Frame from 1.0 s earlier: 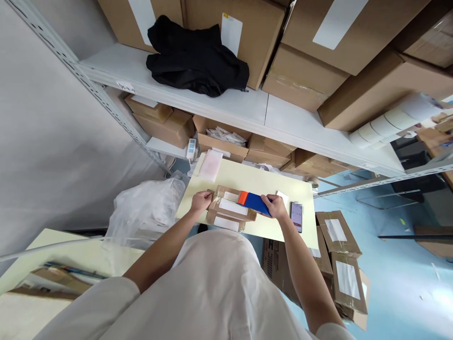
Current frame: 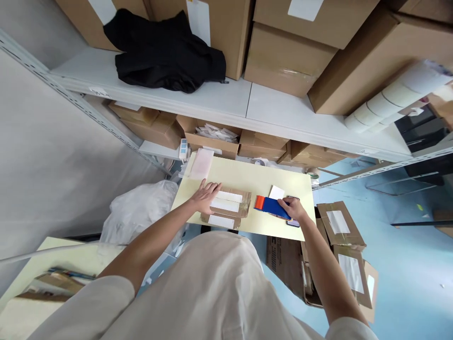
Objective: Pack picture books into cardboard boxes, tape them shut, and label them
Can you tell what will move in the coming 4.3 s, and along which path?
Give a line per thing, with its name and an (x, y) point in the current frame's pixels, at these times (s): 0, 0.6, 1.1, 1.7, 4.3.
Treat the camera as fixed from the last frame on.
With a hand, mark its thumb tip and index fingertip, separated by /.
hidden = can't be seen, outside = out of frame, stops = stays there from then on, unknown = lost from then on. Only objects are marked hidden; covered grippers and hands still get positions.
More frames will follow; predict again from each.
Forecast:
blue and orange tape dispenser: (272, 206) (267, 208) (276, 212) (267, 211) (270, 218)
left hand: (213, 212)/(222, 185) (248, 220)/(254, 194) (247, 219)/(255, 197) (252, 215)/(252, 197) (207, 195)/(206, 198)
right hand: (275, 199)/(283, 209) (271, 204)/(274, 211) (276, 209)/(284, 215) (269, 214)/(272, 216) (239, 209)/(244, 201)

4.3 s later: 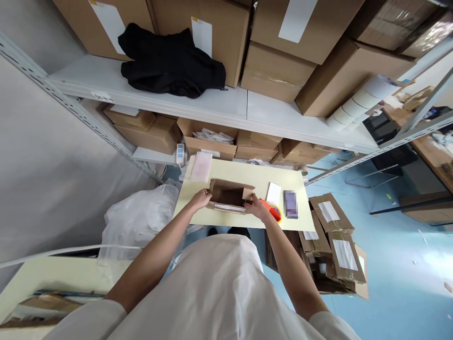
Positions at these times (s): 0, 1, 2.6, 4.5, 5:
small cardboard box with white stickers: (231, 196) (228, 195) (231, 190) (233, 189) (234, 187)
pink wrapped picture books: (201, 167) (201, 167) (202, 162) (230, 189) (230, 189)
left hand: (213, 193)/(212, 196) (223, 200)/(220, 193) (200, 171)/(187, 166) (209, 191)/(201, 183) (222, 191)/(217, 175)
right hand: (245, 203)/(248, 197) (236, 209)/(232, 204) (241, 206)/(254, 191) (262, 199)/(259, 194) (251, 188)/(254, 178)

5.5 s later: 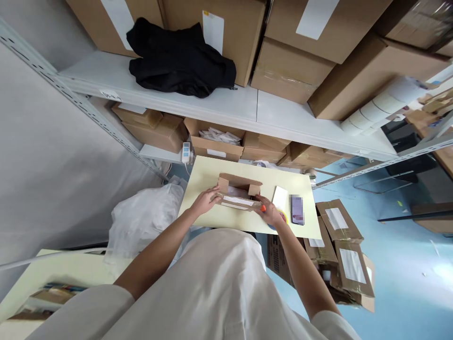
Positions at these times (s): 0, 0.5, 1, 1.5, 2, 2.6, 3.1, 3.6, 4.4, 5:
blue and orange tape dispenser: (275, 218) (275, 218) (275, 218) (273, 212) (259, 191) (258, 192) (266, 197) (265, 196) (276, 199) (277, 200)
left hand: (220, 198)/(222, 192) (218, 199)/(215, 186) (235, 204)/(235, 191) (237, 208)/(235, 192) (238, 207)/(237, 194) (240, 187)/(240, 189) (214, 191)/(214, 194) unknown
right hand: (257, 210)/(255, 197) (259, 201)/(255, 189) (266, 205)/(264, 195) (276, 220)/(276, 217) (262, 185)/(271, 192) (262, 187)/(273, 195) (267, 191)/(278, 198) (266, 190)/(276, 198) (278, 195)/(284, 202) (281, 197)/(285, 204)

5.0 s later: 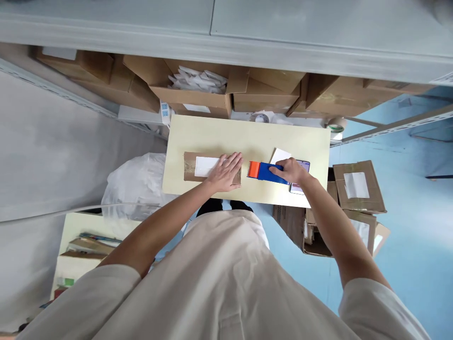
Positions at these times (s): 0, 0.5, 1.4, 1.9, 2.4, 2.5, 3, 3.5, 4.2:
blue and orange tape dispenser: (267, 172) (268, 173) (265, 184) (265, 187) (265, 187) (265, 187) (265, 187) (265, 187) (265, 183)
small cardboard box with white stickers: (211, 168) (212, 168) (213, 170) (213, 169) (214, 169) (214, 167) (212, 167) (216, 156) (218, 153)
left hand: (241, 185)/(243, 159) (243, 191)/(244, 173) (188, 168)/(191, 163) (184, 171)/(190, 163) (199, 183)/(192, 164) (199, 181)/(194, 164) (186, 163)/(186, 157) (195, 155)/(195, 151) (242, 154)/(244, 142)
right hand: (271, 168)/(279, 175) (251, 169)/(258, 170) (260, 196)/(263, 183) (230, 186)/(244, 164) (235, 185)/(242, 165) (236, 184)/(241, 165) (238, 168)/(239, 161) unknown

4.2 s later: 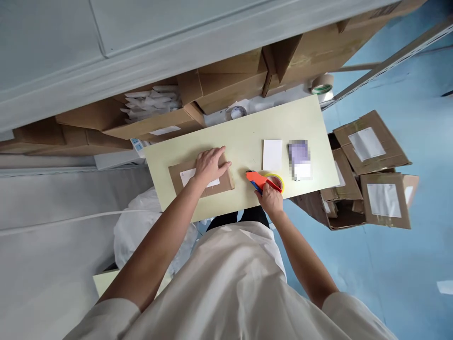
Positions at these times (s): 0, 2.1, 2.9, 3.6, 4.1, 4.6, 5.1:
blue and orange tape dispenser: (265, 182) (238, 210) (229, 161) (245, 192) (239, 170) (237, 166) (237, 191)
small cardboard box with white stickers: (201, 176) hidden (201, 176) (203, 176) (199, 170) (191, 170) (192, 170)
right hand: (256, 192)/(263, 189) (240, 198)/(233, 202) (234, 145)/(232, 150) (252, 202)/(246, 179) (245, 178)/(243, 161) (247, 175)/(239, 156) (243, 198)/(239, 178)

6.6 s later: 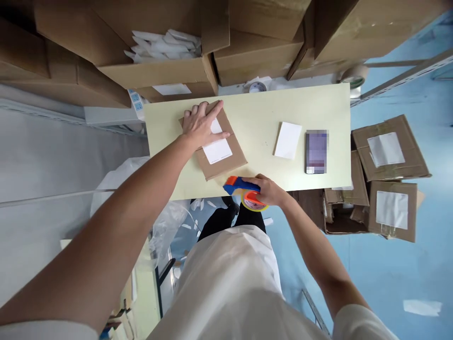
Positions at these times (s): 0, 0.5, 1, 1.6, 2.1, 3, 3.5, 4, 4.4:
blue and orange tape dispenser: (247, 191) (360, 124) outside outside stops
small cardboard box with white stickers: (214, 144) (210, 155) (210, 156) (207, 159) (219, 158) (214, 158) (218, 155) stops
left hand: (225, 139)/(218, 102) (196, 163)/(175, 143) (192, 168)/(174, 157) (195, 187)/(181, 170) (187, 160)/(187, 172) (244, 146)/(244, 138) (282, 153)/(279, 149) (290, 130)/(290, 133) (304, 110)/(311, 109)
right hand: (259, 197)/(242, 180) (401, 192)/(444, 122) unknown

